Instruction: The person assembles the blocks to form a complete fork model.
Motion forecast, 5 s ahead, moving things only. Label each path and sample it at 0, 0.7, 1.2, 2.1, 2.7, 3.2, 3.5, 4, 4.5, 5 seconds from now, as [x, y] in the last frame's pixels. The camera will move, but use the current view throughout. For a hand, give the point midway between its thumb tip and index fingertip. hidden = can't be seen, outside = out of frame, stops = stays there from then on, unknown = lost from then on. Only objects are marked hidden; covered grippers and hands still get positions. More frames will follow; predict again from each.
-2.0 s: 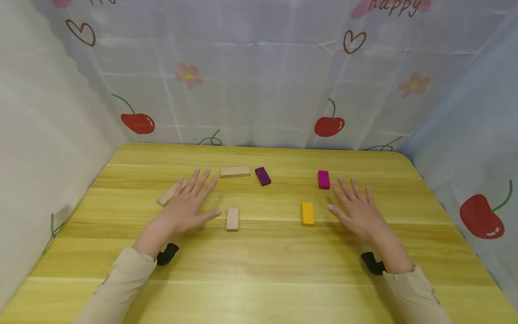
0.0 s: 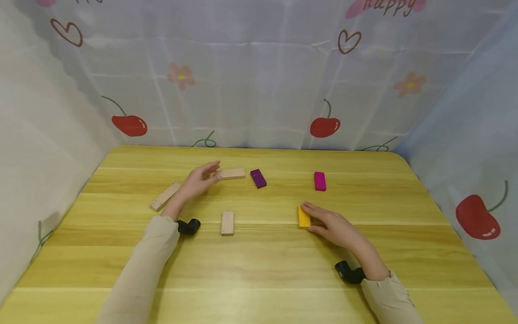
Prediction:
long wooden block: [231, 174] [230, 174] [230, 173] [222, 168] [235, 179] [261, 207] [267, 220] [268, 226] stops
left hand: [222, 169] [223, 175] [223, 175] [212, 163] [228, 165] [259, 189] [267, 202] [270, 209] [273, 217] [276, 224]

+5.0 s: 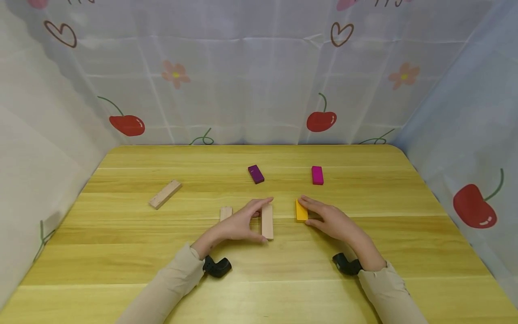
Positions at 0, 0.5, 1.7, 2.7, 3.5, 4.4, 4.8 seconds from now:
left hand: [273, 219] [274, 222] [272, 221] [271, 220] [207, 173] [162, 187] [166, 196]

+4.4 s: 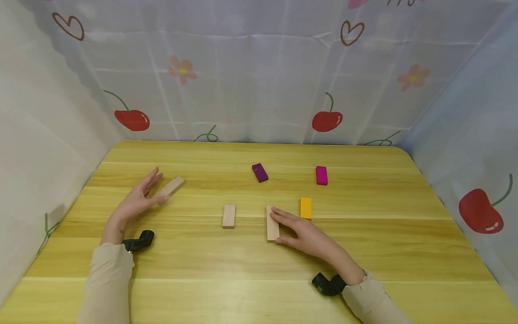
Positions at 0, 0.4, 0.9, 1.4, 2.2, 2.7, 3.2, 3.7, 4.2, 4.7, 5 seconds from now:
long wooden block: [169, 190] [168, 189] [170, 191] [169, 188] [169, 186] [178, 180] [211, 174] [248, 180] [268, 190] [271, 196] [271, 197]
left hand: [166, 183] [170, 192] [168, 193] [166, 189] [165, 187] [174, 181] [206, 175] [243, 179] [264, 189] [268, 193] [267, 195]

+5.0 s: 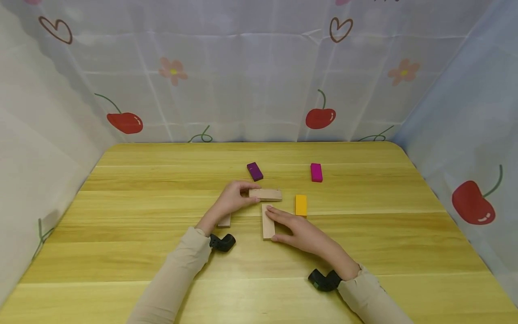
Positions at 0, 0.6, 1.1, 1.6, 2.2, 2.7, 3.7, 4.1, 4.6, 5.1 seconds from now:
short wooden block: [224, 220] [224, 220] [224, 220] [224, 220] [224, 220] [224, 220] [224, 220] [225, 214] [226, 213] [233, 214]
left hand: [262, 193] [263, 198] [263, 199] [263, 199] [261, 196] [239, 196] [227, 215] [228, 215] [229, 215] [235, 216]
right hand: [270, 225] [270, 224] [270, 225] [270, 211] [265, 215] unknown

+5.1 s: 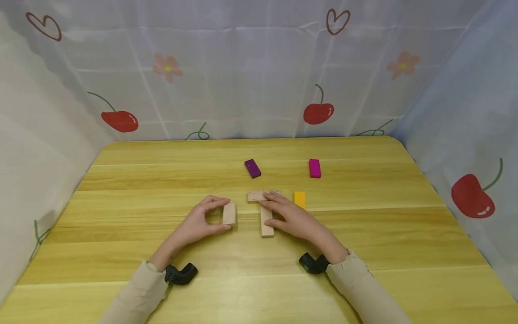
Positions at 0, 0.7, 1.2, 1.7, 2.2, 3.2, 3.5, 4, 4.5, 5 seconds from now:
short wooden block: [229, 213] [248, 230] [257, 246] [260, 248] [263, 249] [264, 250] [264, 250] [268, 249] stops
left hand: [233, 215] [252, 232] [261, 247] [263, 247] [265, 246] [262, 247] [262, 250] [265, 252] [275, 254] [277, 256]

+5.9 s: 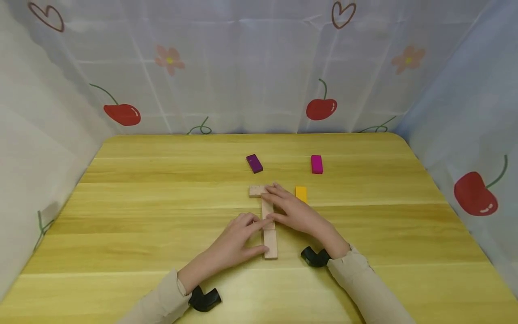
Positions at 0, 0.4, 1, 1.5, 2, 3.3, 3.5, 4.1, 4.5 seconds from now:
yellow block: [301, 195] [301, 195] [301, 195] [300, 197] [296, 185] [281, 175] stops
left hand: [274, 234] [273, 214] stops
right hand: [267, 205] [281, 196] [303, 194] [304, 198] [300, 186] [286, 174] stops

